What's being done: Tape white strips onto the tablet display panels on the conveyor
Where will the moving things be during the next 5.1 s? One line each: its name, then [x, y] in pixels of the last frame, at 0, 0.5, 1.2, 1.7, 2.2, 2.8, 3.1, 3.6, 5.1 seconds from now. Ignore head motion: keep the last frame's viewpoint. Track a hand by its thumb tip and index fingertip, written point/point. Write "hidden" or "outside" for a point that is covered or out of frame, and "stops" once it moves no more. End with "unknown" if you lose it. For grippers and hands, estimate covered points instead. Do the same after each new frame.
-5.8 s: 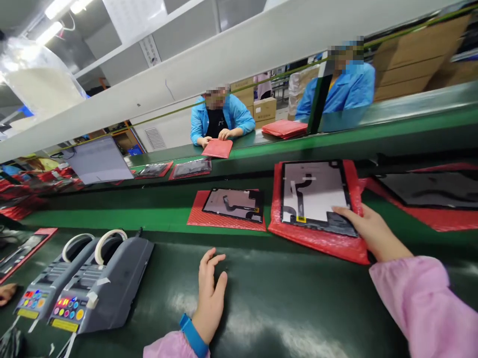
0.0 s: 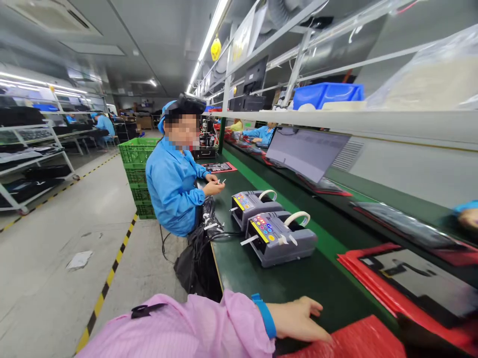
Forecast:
tablet display panel: hidden [361, 315] outside outside outside outside stops
red bubble sleeve: [355, 341] outside outside outside outside stops
white tape strip: [249, 240] [249, 240] [249, 240] [249, 240] [250, 239] [229, 198] [236, 195] outside outside
left hand: [345, 354]/[325, 310] [334, 314]/[343, 302] [358, 348]/[350, 308] outside/[320, 331] [244, 241]/[239, 241] [235, 207]/[227, 203] [241, 206]/[232, 200] outside outside

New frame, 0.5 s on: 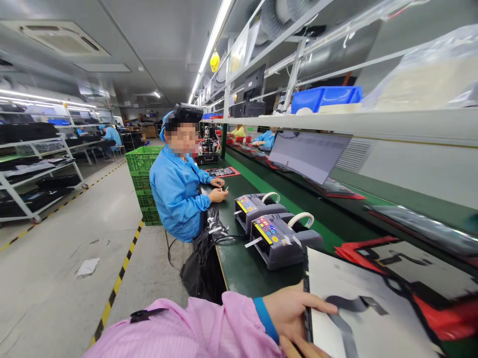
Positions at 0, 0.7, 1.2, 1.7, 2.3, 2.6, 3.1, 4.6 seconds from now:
tablet display panel: [362, 310] outside outside outside outside stops
white tape strip: [253, 242] [253, 242] [253, 242] [254, 242] [232, 201] [239, 199] outside outside
left hand: [338, 312]/[349, 301] [364, 347]/[356, 309] outside/[328, 334] [249, 244]/[243, 243] [238, 210]/[231, 206] [244, 209]/[235, 203] outside outside

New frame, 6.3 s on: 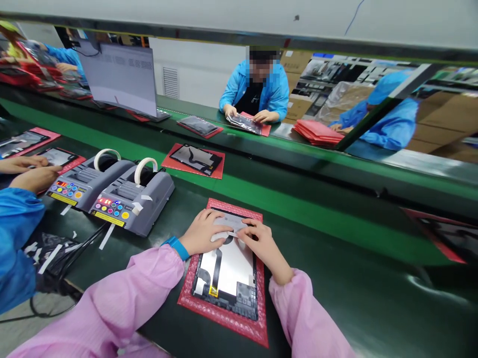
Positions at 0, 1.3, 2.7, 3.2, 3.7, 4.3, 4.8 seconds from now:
tablet display panel: [196, 159] [196, 159] [196, 159] [196, 159] [158, 136] [231, 211] hidden
red bubble sleeve: [194, 162] [194, 162] [194, 162] [194, 162] [151, 141] [218, 221] [223, 240]
left hand: [223, 239]/[233, 230] [226, 238]/[232, 229] [225, 246]/[233, 235] [202, 195]/[205, 193] [202, 195]/[206, 195] [215, 222]/[217, 216] unknown
right hand: [239, 233]/[238, 236] [237, 232]/[236, 237] [253, 225]/[253, 225] [175, 163]/[168, 160] [178, 148]/[175, 145] [254, 258]/[263, 237] unknown

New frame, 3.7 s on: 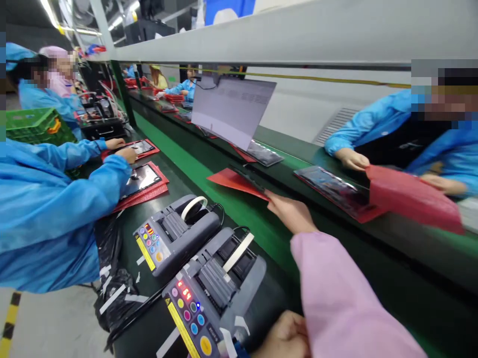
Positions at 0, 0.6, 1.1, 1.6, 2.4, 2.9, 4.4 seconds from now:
tablet display panel: [250, 181] outside hidden hidden outside stops
red bubble sleeve: [239, 185] outside outside outside outside stops
white tape strip: [167, 344] [167, 344] [167, 344] [167, 344] [164, 344] [118, 234] outside
left hand: [321, 340]/[317, 325] outside unknown

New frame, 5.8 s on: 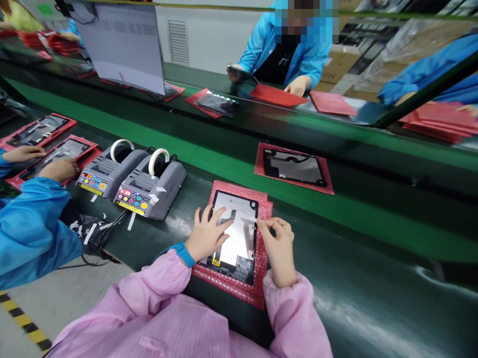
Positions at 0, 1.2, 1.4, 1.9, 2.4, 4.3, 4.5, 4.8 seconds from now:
tablet display panel: [294, 167] [294, 167] [274, 153] hidden [248, 250] [234, 237] stops
red bubble sleeve: [294, 170] [294, 170] [272, 158] hidden [242, 253] [234, 243] stops
white tape strip: [245, 219] [235, 212] [235, 212] [235, 212] hidden hidden hidden hidden
white tape strip: [131, 221] [131, 221] [131, 221] [131, 221] [131, 221] [72, 201] [52, 196] [218, 255]
left hand: [227, 235]/[234, 222] [234, 230]/[238, 216] [235, 230]/[239, 216] [206, 211]/[222, 213] [218, 246]/[220, 227] [91, 197]/[83, 197] [92, 201]/[75, 196] [198, 260]/[214, 266]
right hand: [261, 219]/[259, 225] [277, 187]/[277, 181] [273, 169]/[270, 170] [277, 186]/[269, 179] [270, 251]/[264, 247] unknown

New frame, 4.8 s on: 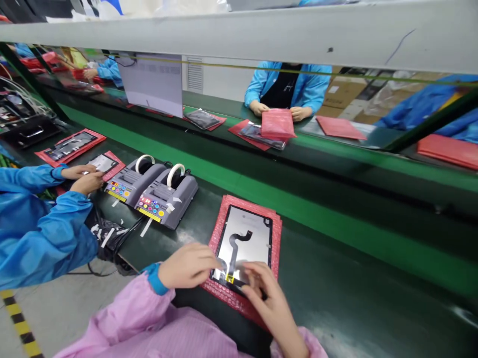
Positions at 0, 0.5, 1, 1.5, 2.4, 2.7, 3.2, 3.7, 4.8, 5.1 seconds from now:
tablet display panel: [243, 247] [243, 247] [243, 247] [243, 247] [243, 247] [243, 247] [243, 247] [243, 247] [243, 247] [283, 268]
red bubble sleeve: [243, 254] [243, 254] [243, 254] [243, 254] [243, 254] [243, 254] [243, 254] [243, 254] [243, 254] [275, 273]
white tape strip: [228, 266] [232, 268] [231, 246] [231, 239] [244, 239] [254, 234] [246, 229] [246, 230] [249, 234] [264, 236]
left hand: [208, 269]/[224, 277] [225, 275]/[230, 280] [215, 252]/[226, 250] [223, 255]/[233, 248] [225, 246]/[238, 238] [241, 252]/[247, 236] [241, 251]/[248, 235] [240, 251]/[249, 234] [217, 233]/[218, 229] [240, 241]/[246, 249]
right hand: [244, 282]/[242, 270] [236, 270]/[236, 268] [236, 244]/[238, 246] [234, 232]/[235, 235] [257, 236]/[255, 241] [266, 232]/[263, 237] [252, 225]/[253, 231] [249, 226]/[256, 231] [290, 282]/[278, 285] [322, 291]/[291, 281]

